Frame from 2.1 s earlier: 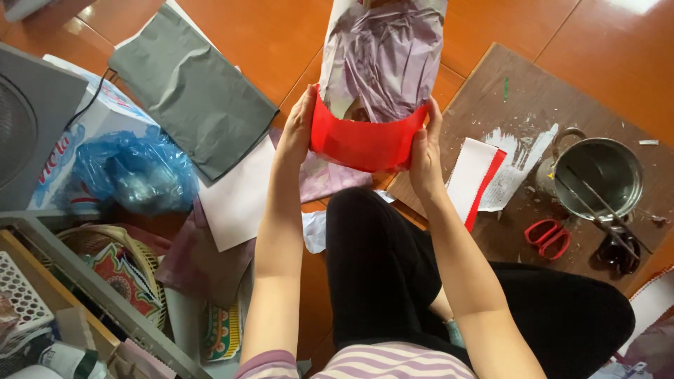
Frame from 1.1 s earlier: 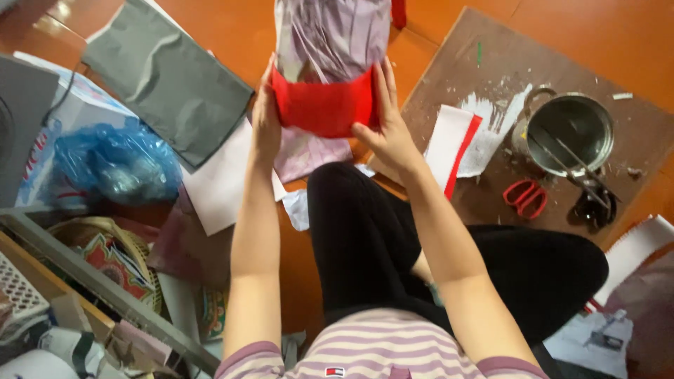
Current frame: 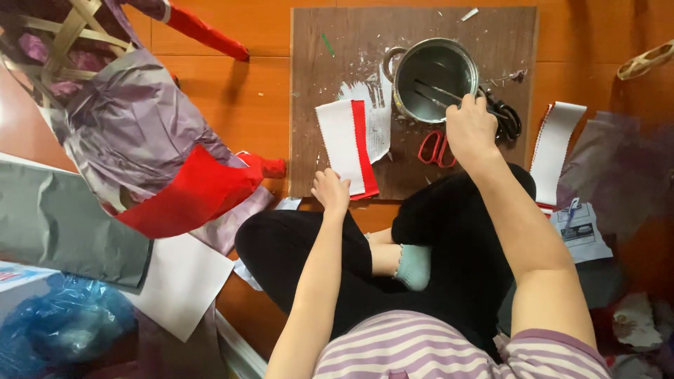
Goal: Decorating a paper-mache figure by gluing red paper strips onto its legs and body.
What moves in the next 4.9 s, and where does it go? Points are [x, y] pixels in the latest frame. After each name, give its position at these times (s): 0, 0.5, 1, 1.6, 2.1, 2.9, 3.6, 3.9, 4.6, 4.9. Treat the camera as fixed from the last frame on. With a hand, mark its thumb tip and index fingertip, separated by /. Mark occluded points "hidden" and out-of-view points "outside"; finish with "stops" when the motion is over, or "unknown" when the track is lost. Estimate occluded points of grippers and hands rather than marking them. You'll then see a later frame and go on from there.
thin wooden glue stick: [439, 103] [422, 124] [352, 138] [360, 197] [376, 191] [347, 128] [406, 96] [428, 105] [423, 112] [423, 112]
red paper strip with white back: [341, 145] [338, 147] [339, 144] [337, 142] [335, 141] [334, 143] [334, 150] [337, 154] [332, 178] [327, 175]
left hand: [349, 184]/[336, 180] [341, 178]/[325, 169] [349, 172]/[340, 166] [338, 165]/[341, 165] [334, 164]/[336, 167] [337, 165]/[335, 169] [336, 169]/[336, 171] [339, 173]/[344, 172] [335, 202]/[318, 192] [342, 205]/[340, 204]
right hand: [454, 121]/[454, 121] [445, 155]/[437, 146] [383, 158]/[374, 149] [391, 220]/[383, 203] [403, 216]/[394, 202] [365, 154]/[355, 138] [422, 139]/[417, 125] [430, 147]/[425, 135] [349, 220]/[356, 217] [346, 219]/[351, 202]

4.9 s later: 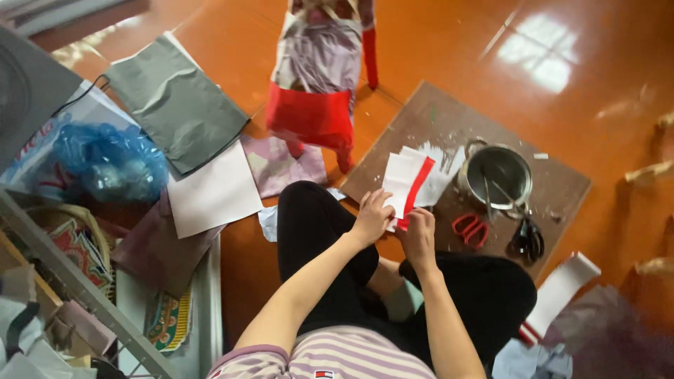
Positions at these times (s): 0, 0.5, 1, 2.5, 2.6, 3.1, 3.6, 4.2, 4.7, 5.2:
thin wooden glue stick: [488, 195] [488, 195] [488, 195] [488, 195] [488, 195] [488, 195] [488, 195] [508, 188] [462, 220] [407, 161]
red paper strip with white back: [399, 185] [342, 147] [311, 89] [312, 100] [313, 100] [310, 93] stops
red paper strip with white back: [414, 156] [414, 156] [414, 156] [414, 156] [414, 156] [414, 156] [414, 156] [407, 186] [393, 181] [389, 180]
left hand: [390, 217]/[391, 215] [285, 143]/[284, 135] [239, 59]/[251, 87] [272, 87]/[280, 71] [272, 87]/[281, 71] [258, 96]/[256, 82] [395, 209]/[377, 198] [391, 201]/[389, 193] [390, 193]/[388, 198] [392, 204]/[387, 200]
right hand: [391, 225]/[405, 214] [388, 162]/[390, 156] [370, 95]/[359, 112] [344, 113]/[353, 85] [344, 116]/[352, 87] [353, 127]/[372, 98] [453, 200]/[453, 191] [515, 209]/[514, 210] [463, 220]/[458, 213] [418, 189]/[416, 180]

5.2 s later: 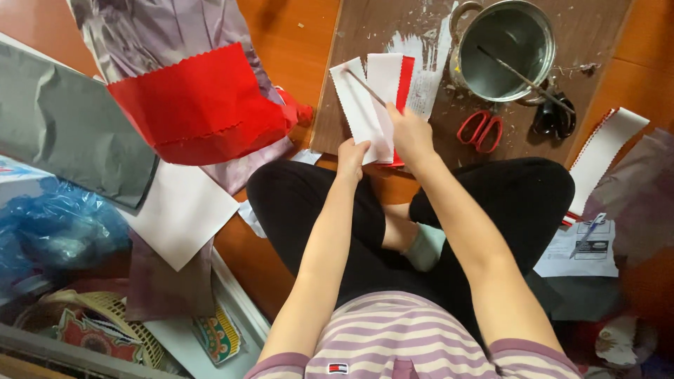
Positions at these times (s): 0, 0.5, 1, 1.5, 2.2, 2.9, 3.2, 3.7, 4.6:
thin wooden glue stick: [371, 92] [401, 174] [390, 110] [376, 89] [389, 91] [406, 180] [412, 180] [513, 85] [509, 103]
red paper strip with white back: [360, 111] [362, 109] [362, 110] [363, 110] [367, 114] [367, 107] [367, 109] [377, 120] [375, 145]
left hand: [373, 142]/[366, 136] [363, 131]/[363, 130] [363, 132]/[365, 131] [364, 133]/[361, 132] [366, 135]/[366, 134] [366, 130]/[366, 129] [366, 130]/[361, 130] [372, 140]/[379, 136] [376, 176]/[370, 177]
right hand: [397, 123]/[390, 111] [425, 204]/[420, 192] [416, 147]/[403, 127] [398, 127]/[385, 108] [413, 127]/[401, 107] [428, 210]/[420, 196] [436, 212]/[427, 198] [498, 120]/[512, 114] [379, 178]/[381, 149]

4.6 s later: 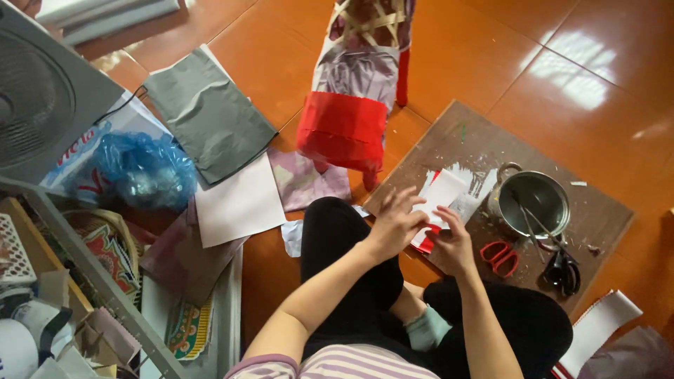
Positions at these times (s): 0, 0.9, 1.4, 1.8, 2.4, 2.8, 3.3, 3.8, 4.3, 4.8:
thin wooden glue stick: [530, 230] [530, 230] [530, 230] [530, 230] [530, 230] [530, 230] [543, 213] [518, 221] [463, 191] [446, 246]
red paper strip with white back: [437, 200] [359, 93] [359, 98] [354, 98] stops
left hand: [426, 224]/[422, 222] [298, 81]/[301, 61] [309, 91]/[317, 78] [308, 95]/[318, 82] [302, 100]/[302, 83] [386, 193]/[385, 187] [423, 231]/[414, 218] [428, 226]/[421, 217] [425, 229]/[422, 223] [425, 219]/[423, 222]
right hand: [422, 234]/[433, 212] [411, 106]/[399, 121] [400, 110]/[394, 123] [393, 113]/[400, 91] [385, 128]/[404, 103] [432, 226]/[427, 214] [543, 243]/[544, 235] [515, 266]/[509, 252] [468, 231]/[465, 213] [458, 290]/[455, 275]

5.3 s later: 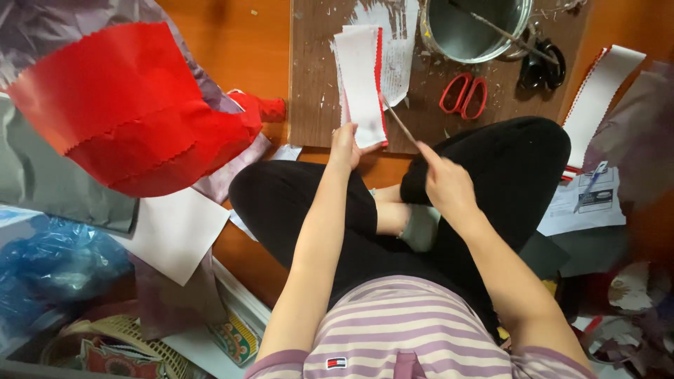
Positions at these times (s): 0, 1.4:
thin wooden glue stick: [403, 127] [394, 79]
left hand: [359, 121]/[359, 120] [358, 137]/[361, 127]
right hand: [432, 168]/[420, 143] [407, 120]/[399, 93]

